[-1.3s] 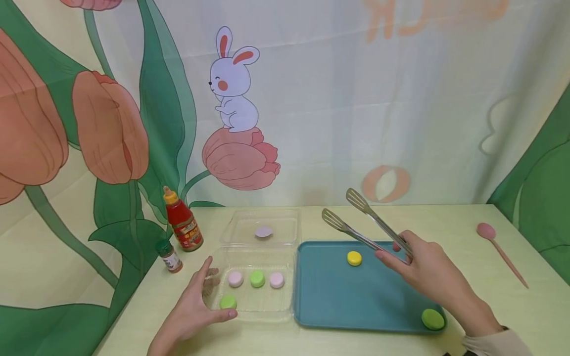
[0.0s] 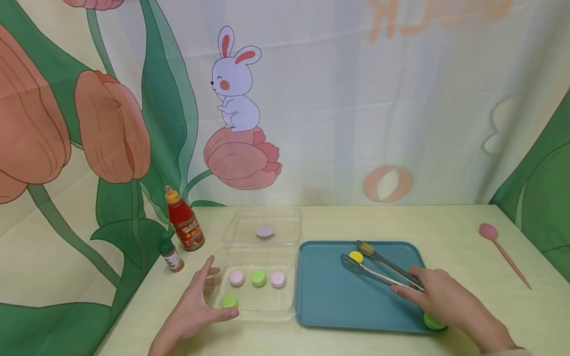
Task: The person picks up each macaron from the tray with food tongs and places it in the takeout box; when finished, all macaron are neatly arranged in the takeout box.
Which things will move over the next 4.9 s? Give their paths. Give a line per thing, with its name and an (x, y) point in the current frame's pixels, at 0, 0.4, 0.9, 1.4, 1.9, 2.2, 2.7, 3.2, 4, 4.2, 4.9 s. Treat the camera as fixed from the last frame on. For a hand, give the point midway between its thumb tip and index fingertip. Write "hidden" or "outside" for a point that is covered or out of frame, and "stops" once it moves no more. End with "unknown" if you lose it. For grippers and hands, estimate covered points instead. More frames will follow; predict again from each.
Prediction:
metal food tongs: (386, 271) (386, 271) (387, 270) (384, 259) (360, 256) (333, 267) (293, 282) (286, 293) (282, 297) stops
yellow macaron: (356, 257) (356, 257) (358, 257) (355, 241) (326, 237) (298, 251) (257, 275) (252, 293) (254, 300) stops
right hand: (392, 281) (390, 281) (390, 280) (391, 273) (371, 272) (349, 278) (312, 289) (302, 295) stops

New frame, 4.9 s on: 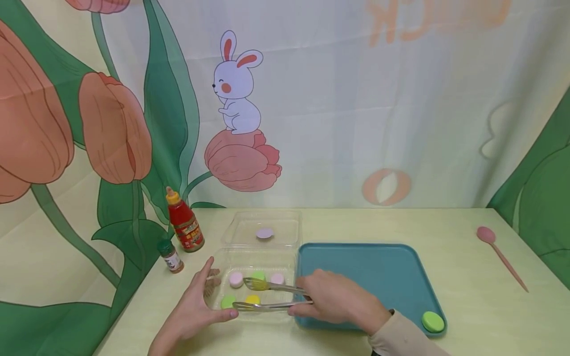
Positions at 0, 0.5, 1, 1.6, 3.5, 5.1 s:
metal food tongs: (280, 297) (281, 275) (303, 248) (344, 238) hidden hidden
right hand: (298, 299) (298, 282) (314, 263) (350, 256) unknown

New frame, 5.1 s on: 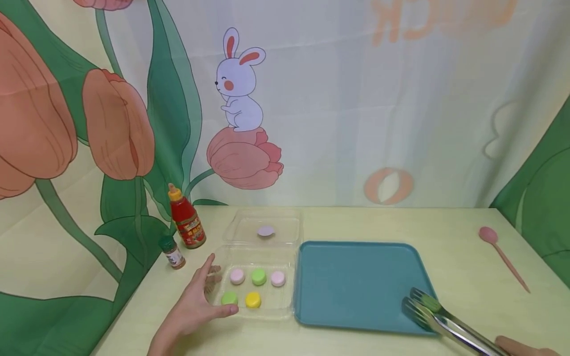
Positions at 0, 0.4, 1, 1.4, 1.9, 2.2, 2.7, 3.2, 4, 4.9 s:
metal food tongs: hidden (445, 321) (436, 310) (430, 301) (386, 282) (351, 280) (310, 285) (302, 290) (298, 290) (305, 253)
green macaron: hidden (410, 297) (397, 285) (388, 277) (342, 264) (309, 269) (278, 283) (274, 294) (276, 292) (277, 301)

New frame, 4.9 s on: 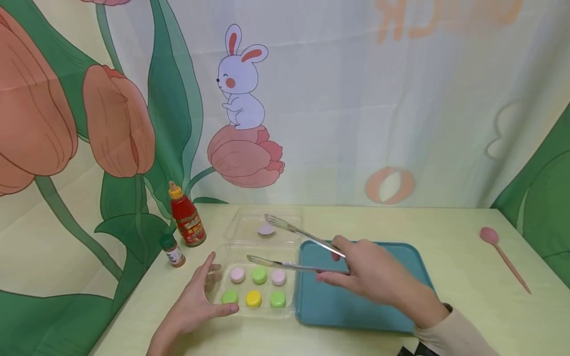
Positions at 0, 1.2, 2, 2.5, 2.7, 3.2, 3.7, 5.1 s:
metal food tongs: (308, 252) (489, 242) (468, 267) (467, 277) stops
right hand: (324, 265) (466, 243) (457, 268) (454, 279) (455, 275) (440, 251) (380, 227) (298, 241)

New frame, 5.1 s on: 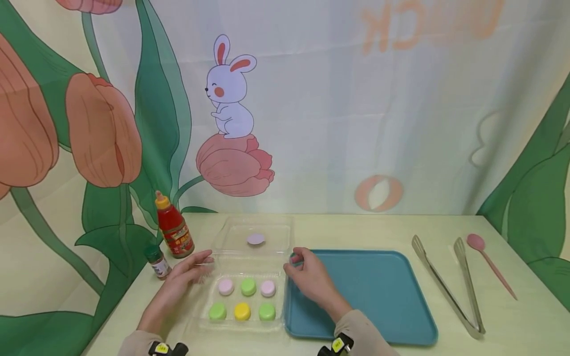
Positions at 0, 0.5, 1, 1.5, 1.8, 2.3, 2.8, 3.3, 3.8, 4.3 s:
clear plastic takeout box with hinged lid: (249, 273) (249, 272) (243, 271) (239, 286) stops
left hand: (216, 250) (212, 253) (209, 253) (209, 253) (209, 255) (209, 253) (205, 255) (195, 275) (197, 284) (199, 286)
right hand: (288, 250) (286, 248) (286, 250) (291, 256) (287, 256) (284, 278) (282, 283) (282, 283) (283, 285) (283, 288)

